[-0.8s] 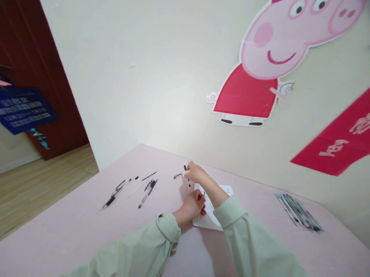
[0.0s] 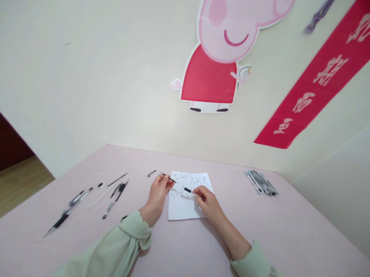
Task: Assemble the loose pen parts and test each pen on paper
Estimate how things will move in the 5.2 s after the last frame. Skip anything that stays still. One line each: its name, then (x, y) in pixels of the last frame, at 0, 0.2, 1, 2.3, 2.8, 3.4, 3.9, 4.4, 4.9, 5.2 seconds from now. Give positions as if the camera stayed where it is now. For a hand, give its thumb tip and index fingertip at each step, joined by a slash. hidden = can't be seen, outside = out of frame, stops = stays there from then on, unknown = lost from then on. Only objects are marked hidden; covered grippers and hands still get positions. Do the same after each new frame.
thin black ink refill: (169, 178) (167, 177) (167, 177) (167, 177) (168, 177) (181, 183) hidden hidden hidden hidden
left hand: (170, 175)/(169, 180) (168, 174)/(167, 179) (169, 175)/(167, 179) (168, 175)/(166, 179) (169, 174)/(166, 179) (184, 185)/(184, 183) (182, 182)/(182, 182) (183, 183)/(182, 183) (180, 180)/(179, 182) (179, 180)/(178, 182)

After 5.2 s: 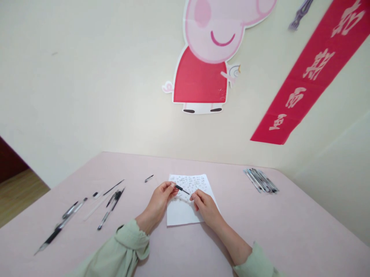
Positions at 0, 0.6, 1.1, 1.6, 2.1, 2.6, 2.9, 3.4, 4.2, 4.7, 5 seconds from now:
clear pen barrel with black grip: (186, 192) (186, 192) (186, 193) (185, 194) (185, 194) (199, 195) (211, 189) (208, 194) stops
left hand: (176, 184)/(175, 186) (176, 184)/(174, 186) (176, 183)/(177, 184) (176, 183)/(178, 184) (176, 184)/(180, 185) (184, 191)/(188, 193) (186, 195)/(187, 199) (181, 197)/(186, 199) stops
right hand: (193, 195)/(191, 202) (191, 197)/(192, 199) (191, 197)/(193, 203) (191, 198)/(193, 204) (190, 198)/(190, 203) (196, 189)/(194, 190) (203, 185)/(202, 186) (197, 194)/(199, 198) stops

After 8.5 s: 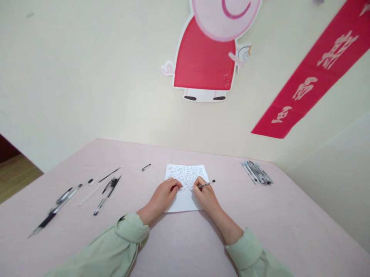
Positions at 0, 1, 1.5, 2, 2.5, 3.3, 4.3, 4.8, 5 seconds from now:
right hand: (196, 186)/(197, 190) (196, 180)/(197, 186) (195, 183)/(193, 183) (198, 182)/(199, 182) (198, 185)/(199, 187) stops

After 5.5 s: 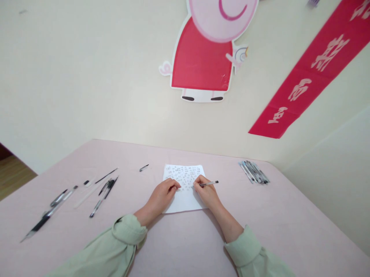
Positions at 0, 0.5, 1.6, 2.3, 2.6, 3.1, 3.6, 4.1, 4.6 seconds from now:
clear pen barrel with black grip: (206, 184) (206, 183) (208, 182) (203, 181) (198, 183) (190, 184) (185, 183) (185, 186) (185, 187)
pen cap with black clip: (144, 167) (144, 167) (154, 167) (175, 186) (176, 188) (176, 188) (172, 185) (172, 188) (172, 188)
left hand: (175, 188)/(180, 189) (175, 188)/(180, 189) (155, 171)/(158, 169) (177, 188)/(178, 188) (179, 190)/(180, 190) (178, 190)/(180, 190) (179, 185)/(178, 188) (181, 188)/(182, 190) (180, 188)/(180, 191)
right hand: (196, 183)/(197, 187) (196, 183)/(197, 188) (197, 178)/(199, 186) (193, 180)/(195, 182) (189, 183)/(191, 186) (198, 176)/(195, 178) (194, 179)/(191, 184) (193, 180)/(191, 188) (192, 180)/(191, 190)

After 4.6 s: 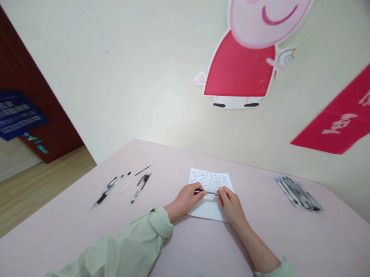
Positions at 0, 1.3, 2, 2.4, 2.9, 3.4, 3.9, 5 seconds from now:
clear pen barrel with black grip: (210, 193) (206, 186) (243, 178) (299, 193) hidden hidden hidden hidden
pen cap with black clip: (198, 192) (193, 177) (234, 167) hidden hidden hidden hidden hidden
bunch of black and clear pen parts: (141, 185) (141, 185) (141, 185) (141, 185) (141, 185) (141, 185) (144, 183) (172, 174)
left hand: (206, 193)/(206, 197) (195, 173)/(193, 181) (196, 173)/(195, 174) (199, 175)/(198, 177) (203, 186)/(204, 191) (197, 199)/(199, 203) (146, 186)/(149, 181) (158, 180)/(158, 174)
right hand: (219, 188)/(217, 197) (212, 194)/(212, 197) (251, 188)/(245, 188) (293, 198)/(298, 192) (204, 207)/(196, 203) (204, 205)/(197, 207) stops

